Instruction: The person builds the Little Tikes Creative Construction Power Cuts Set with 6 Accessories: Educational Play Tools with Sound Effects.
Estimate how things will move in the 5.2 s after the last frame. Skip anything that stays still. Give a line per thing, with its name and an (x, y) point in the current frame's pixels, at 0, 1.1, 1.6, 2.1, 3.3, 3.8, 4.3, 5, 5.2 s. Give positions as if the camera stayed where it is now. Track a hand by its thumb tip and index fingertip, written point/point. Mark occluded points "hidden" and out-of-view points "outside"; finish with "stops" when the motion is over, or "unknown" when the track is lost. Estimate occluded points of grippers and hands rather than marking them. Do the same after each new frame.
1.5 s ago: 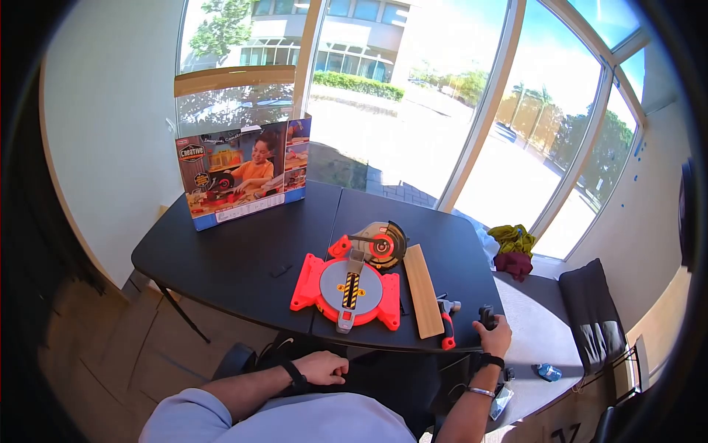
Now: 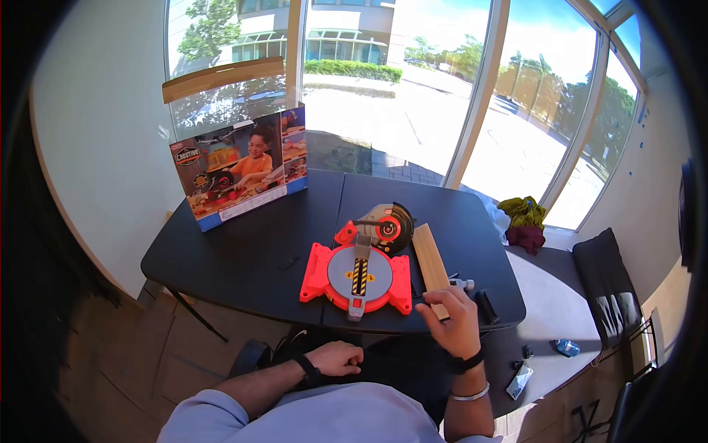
toy saw blade head with handle: (385, 228) (385, 228) (385, 228) (385, 228) (385, 228) (385, 228) (383, 228) (383, 209) (366, 198)
left hand: (358, 368)/(355, 360) (331, 312)/(330, 308) (331, 312)/(330, 310) unknown
right hand: (423, 303)/(432, 294) (393, 318)/(398, 303) (394, 317)/(398, 302) (394, 316)/(399, 303) (403, 297)/(409, 281) (411, 233)/(423, 218) (388, 233)/(407, 209) (391, 199)/(416, 189) (380, 187)/(412, 179)

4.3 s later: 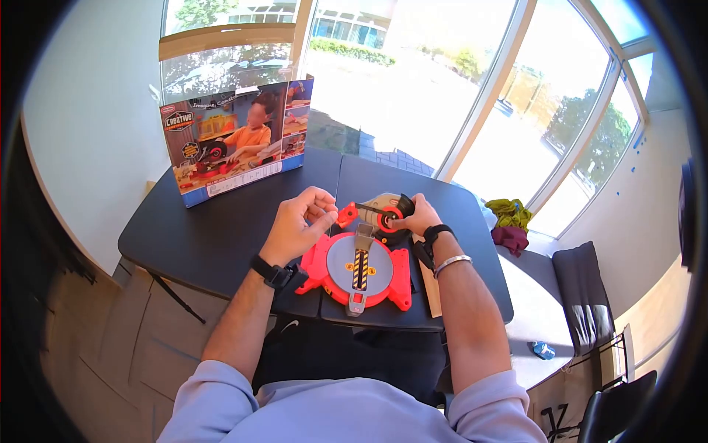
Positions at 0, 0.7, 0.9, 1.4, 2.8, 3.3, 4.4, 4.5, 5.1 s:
toy saw blade head with handle: (387, 218) (404, 202) (401, 191) (373, 212) (375, 222) (376, 220) (380, 222) stops
left hand: (334, 211)/(330, 200) (340, 222)/(334, 203) (349, 228)/(341, 194) (349, 220)/(342, 197) (346, 245)/(358, 215) (345, 263)/(356, 216) stops
right hand: (389, 223)/(409, 200) (404, 190)/(431, 183) (403, 177)/(437, 174) (385, 202)/(396, 191) (399, 208)/(399, 196) (396, 202)/(417, 193) (397, 215)/(409, 207) stops

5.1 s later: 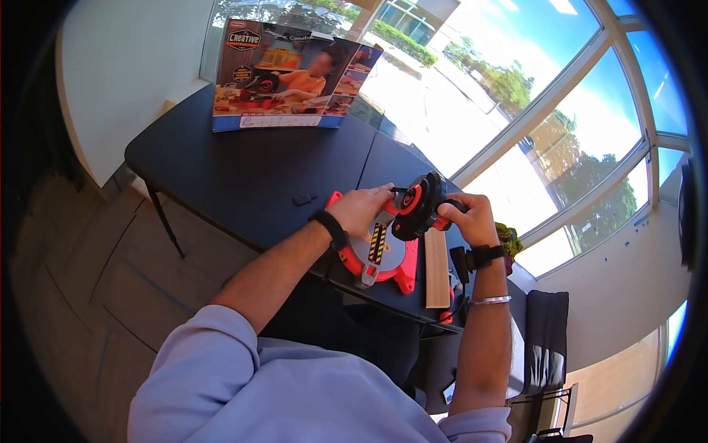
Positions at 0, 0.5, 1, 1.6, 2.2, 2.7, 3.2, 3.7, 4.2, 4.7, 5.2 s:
small black fence piece: (303, 199) (303, 199) (303, 199) (303, 199) (303, 199) (303, 199) (311, 200) (335, 188) (358, 203) (357, 214) (357, 218)
left hand: (366, 233)/(392, 193) (364, 235)/(389, 194) (364, 235)/(391, 194) (363, 238)/(389, 197) (366, 238)/(382, 205) (308, 185)/(316, 161) (309, 204)/(310, 188) (335, 195)/(331, 187) (350, 205)/(352, 200) (351, 208)/(361, 204) (350, 209)/(358, 205)
right hand: (435, 205)/(442, 201) (433, 207)/(438, 203) (429, 210)/(437, 205) (423, 223)/(440, 219) (461, 274)/(478, 262) (462, 302)/(476, 299) (445, 298)/(458, 300) (431, 298)/(443, 299) (428, 300)/(440, 301) (425, 301)/(438, 301) (422, 301)/(435, 300)

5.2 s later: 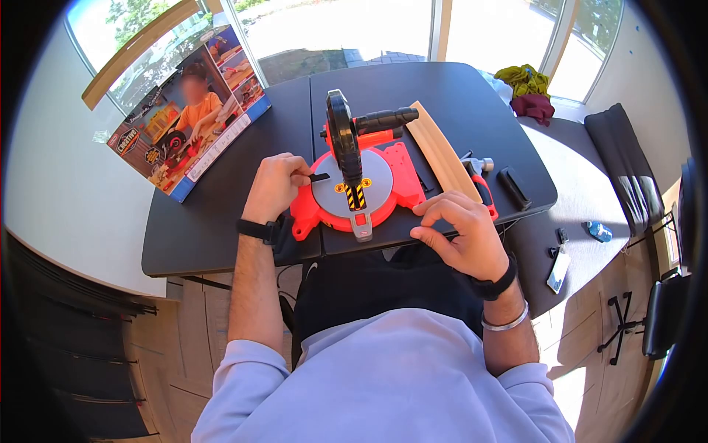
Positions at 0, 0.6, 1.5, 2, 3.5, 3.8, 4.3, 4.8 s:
small black fence piece: (423, 184) (423, 184) (423, 184) (423, 184) (385, 162) stops
right hand: (415, 230)/(431, 221) (409, 237)/(425, 228) (415, 224)/(429, 215) (429, 184)/(432, 179) (400, 154)/(389, 151) stops

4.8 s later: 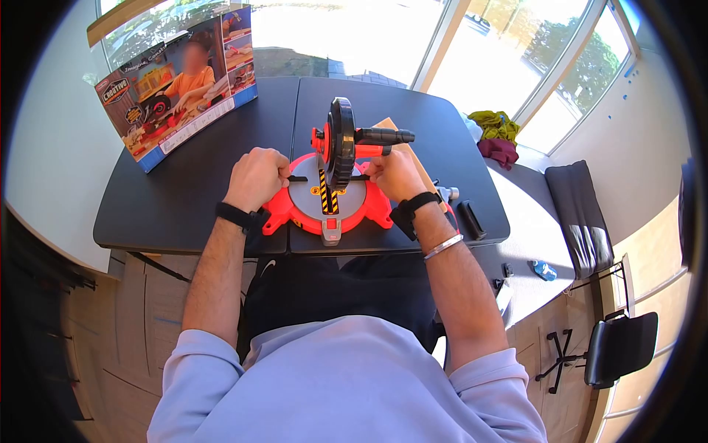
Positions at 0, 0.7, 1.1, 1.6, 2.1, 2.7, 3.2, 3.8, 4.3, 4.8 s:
left hand: (281, 177)/(281, 174) (282, 176)/(282, 174) (281, 177)/(281, 173) (281, 177)/(282, 175) (281, 176)/(281, 175) (280, 175)/(282, 175) (280, 175)/(282, 175) (282, 176)/(283, 174) (280, 178)/(281, 172) (297, 185)/(294, 167)

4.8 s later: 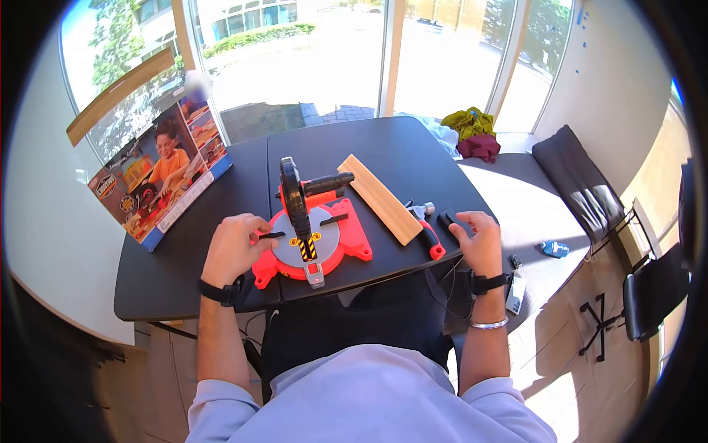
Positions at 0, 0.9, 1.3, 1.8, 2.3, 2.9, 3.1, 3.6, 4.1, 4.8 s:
toy wood plank: (379, 199) (379, 199) (380, 199) (438, 163) (437, 185) (434, 193) (433, 201) (440, 201) (404, 218) (419, 213)
gray toy nail: hidden hidden hidden hidden hidden (477, 195) (478, 194) (489, 198) (418, 250) (370, 270)
left hand: (272, 242)/(266, 227) (272, 241)/(265, 223) (269, 241)/(261, 223) (265, 238)/(255, 222) (266, 238)/(259, 223) (266, 240)/(258, 221) (267, 239)/(259, 222) (272, 242)/(266, 224) (378, 322)/(370, 238) (356, 277)/(364, 237)
right hand: (454, 224)/(460, 216) (411, 240)/(420, 213) (399, 244)/(407, 211) (465, 211)/(479, 188) (487, 210)/(490, 204) (470, 212)/(477, 197) (466, 212)/(481, 181) (475, 215)/(489, 185) (401, 263)/(421, 238) (376, 278)/(375, 265)

